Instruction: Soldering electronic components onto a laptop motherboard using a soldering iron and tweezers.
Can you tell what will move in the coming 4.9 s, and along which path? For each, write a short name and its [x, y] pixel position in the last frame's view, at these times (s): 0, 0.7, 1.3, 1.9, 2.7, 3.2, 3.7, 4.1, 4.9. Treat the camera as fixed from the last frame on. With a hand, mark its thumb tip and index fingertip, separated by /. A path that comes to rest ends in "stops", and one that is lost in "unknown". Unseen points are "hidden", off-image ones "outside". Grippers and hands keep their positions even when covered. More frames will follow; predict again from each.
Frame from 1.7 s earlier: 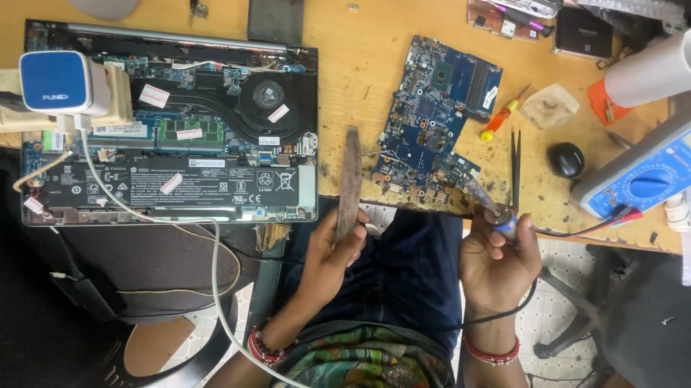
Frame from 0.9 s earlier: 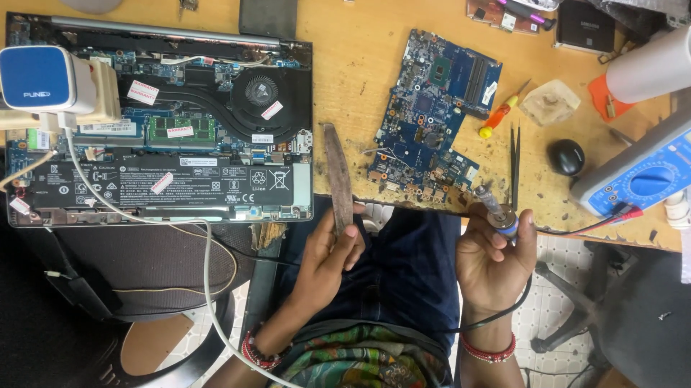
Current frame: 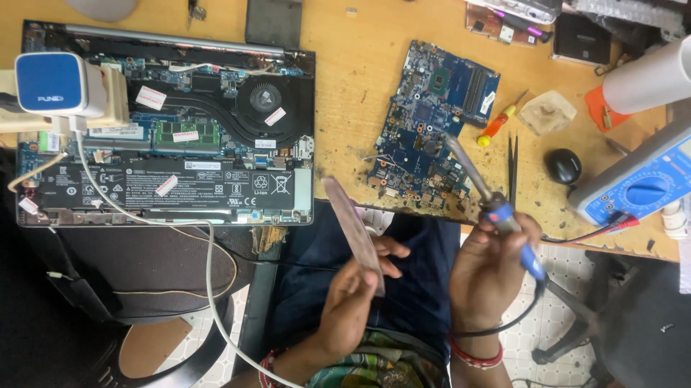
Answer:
flat metal file: [354, 234] [373, 207] [441, 228] [544, 224] [407, 208] [401, 192] [421, 191] [395, 190] [383, 180]
blue-handled soldering iron: [499, 212] [386, 272] [408, 234] [371, 249] [344, 234] [343, 234] [338, 231] stops
left hand: [375, 277]/[396, 280] [379, 267]/[404, 270] [423, 280]/[444, 260] [367, 287]/[364, 263] [341, 245]/[357, 245] [340, 243]/[357, 244] [333, 240]/[349, 244] stops
right hand: [521, 239]/[516, 223] [401, 290]/[411, 288] [434, 261]/[441, 242] [541, 246]/[543, 237] [419, 221]/[417, 189] [412, 211]/[401, 184] [426, 201]/[413, 186] [397, 200]/[384, 186] [389, 190]/[373, 176]

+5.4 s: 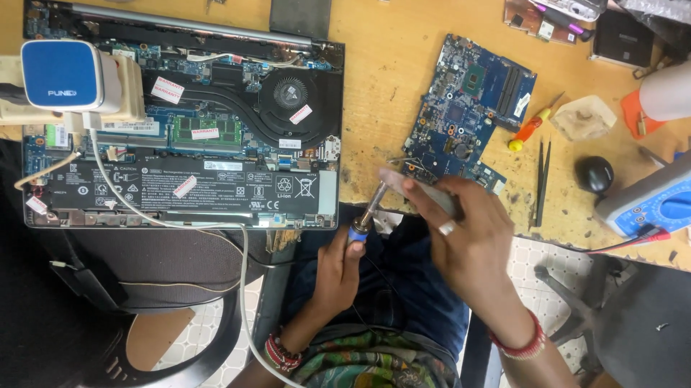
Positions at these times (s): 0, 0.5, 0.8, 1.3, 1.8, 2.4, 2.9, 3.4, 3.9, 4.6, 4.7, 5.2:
flat metal file: [422, 193] [445, 206] [413, 182] [417, 189] [446, 202] [431, 203] [425, 205] [422, 199] [423, 192] [425, 205] [426, 194] [433, 184]
right hand: [428, 204]/[409, 188] [453, 217]/[440, 205] [420, 192]/[402, 175] [420, 199]/[405, 183] [451, 214]/[436, 197] [443, 215]/[430, 198] [434, 212]/[418, 194] [431, 208]/[410, 184] [427, 201]/[415, 179] [429, 212]/[416, 191] [429, 203]/[416, 179] [440, 193]/[428, 172]

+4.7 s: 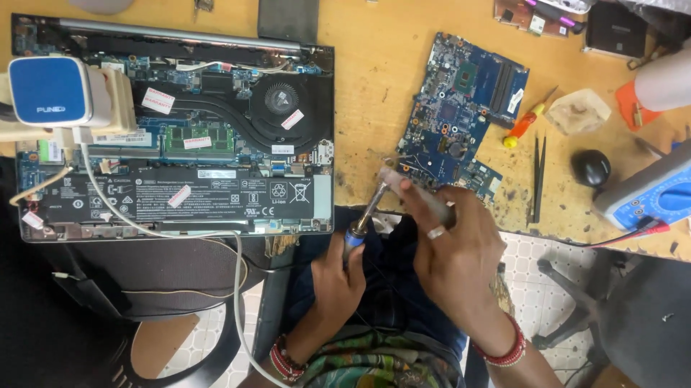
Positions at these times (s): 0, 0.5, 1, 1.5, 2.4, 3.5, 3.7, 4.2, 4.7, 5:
flat metal file: [419, 196] [427, 185] [430, 185] [419, 193] [420, 191] [400, 205] [407, 194] [416, 198] [426, 216] [429, 201]
right hand: [423, 204]/[408, 182] [434, 195]/[421, 174] [437, 195]/[430, 173] [424, 204]/[429, 196] [427, 206]/[430, 195] [410, 217]/[399, 191] [414, 208]/[406, 182] [419, 211]/[419, 185] [445, 218]/[421, 197] [434, 222]/[433, 196]

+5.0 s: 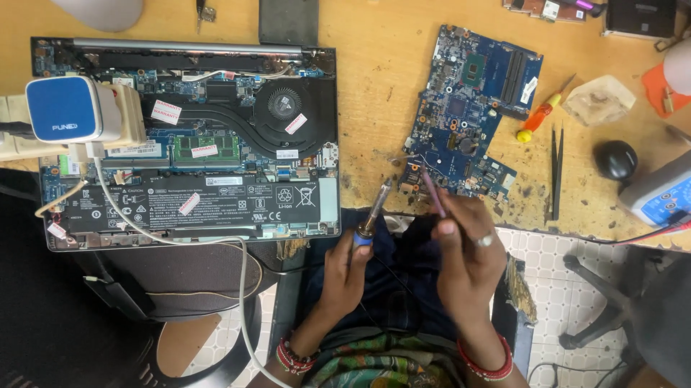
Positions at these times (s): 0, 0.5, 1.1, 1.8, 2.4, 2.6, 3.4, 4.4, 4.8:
flat metal file: [437, 203] [416, 226] [413, 219] [417, 220] [407, 215] [411, 201] [416, 209] [371, 94] [371, 94]
blue-handled soldering iron: [363, 238] [363, 234] [362, 235] [362, 236] [363, 236] [363, 235] [362, 236] [365, 267] [438, 277]
left hand: [365, 248]/[371, 253] [364, 240]/[373, 245] [363, 242]/[372, 247] [365, 242]/[365, 253] [364, 243]/[370, 253] [364, 242]/[369, 252] [364, 243]/[364, 253] [363, 280]/[385, 279] [431, 305]/[475, 276]
right hand: [443, 224]/[442, 197] [420, 232]/[419, 212] [412, 227]/[410, 209] [419, 231]/[423, 211] [411, 226]/[409, 206] [421, 217]/[417, 194] [424, 219]/[422, 199] [440, 157]/[472, 101] [425, 304]/[436, 308]

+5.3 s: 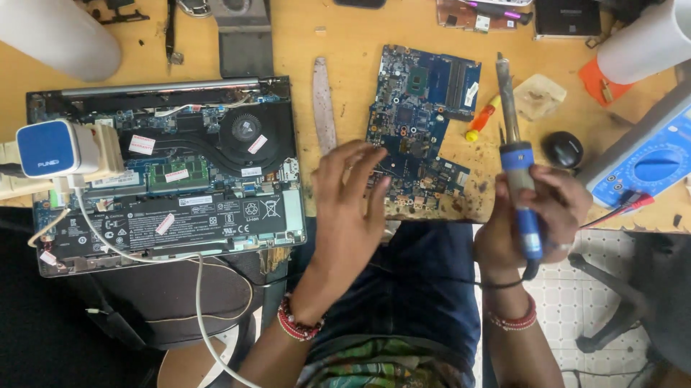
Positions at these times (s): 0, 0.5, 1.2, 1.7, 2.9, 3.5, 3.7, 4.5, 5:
blue-handled soldering iron: [517, 160] [489, 148] [490, 160] [521, 160] [478, 179] stops
left hand: [388, 177]/[382, 150] [370, 165]/[373, 164] [371, 164]/[375, 161] [375, 170]/[376, 165] [359, 176]/[361, 186] [362, 175]/[360, 187] stops
right hand: [505, 173]/[523, 195] [499, 169]/[530, 171] [512, 178]/[537, 169] [560, 167]/[551, 157] [515, 190]/[530, 176] [511, 190]/[526, 179] stops

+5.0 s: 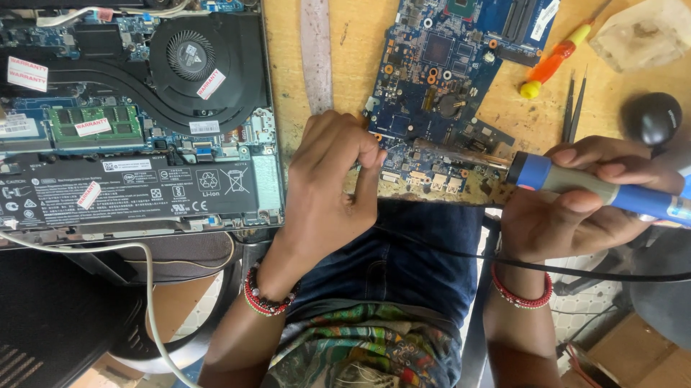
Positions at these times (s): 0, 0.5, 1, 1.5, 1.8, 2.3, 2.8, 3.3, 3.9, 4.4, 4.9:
right hand: [587, 200]/[608, 180] [587, 200]/[605, 179] [589, 201]/[609, 179] [595, 203]/[621, 180] [592, 207]/[621, 187] [591, 207]/[617, 186] [592, 213]/[618, 198] [587, 213]/[615, 196] [590, 216]/[621, 199] [589, 211]/[612, 195] [593, 209]/[615, 195]

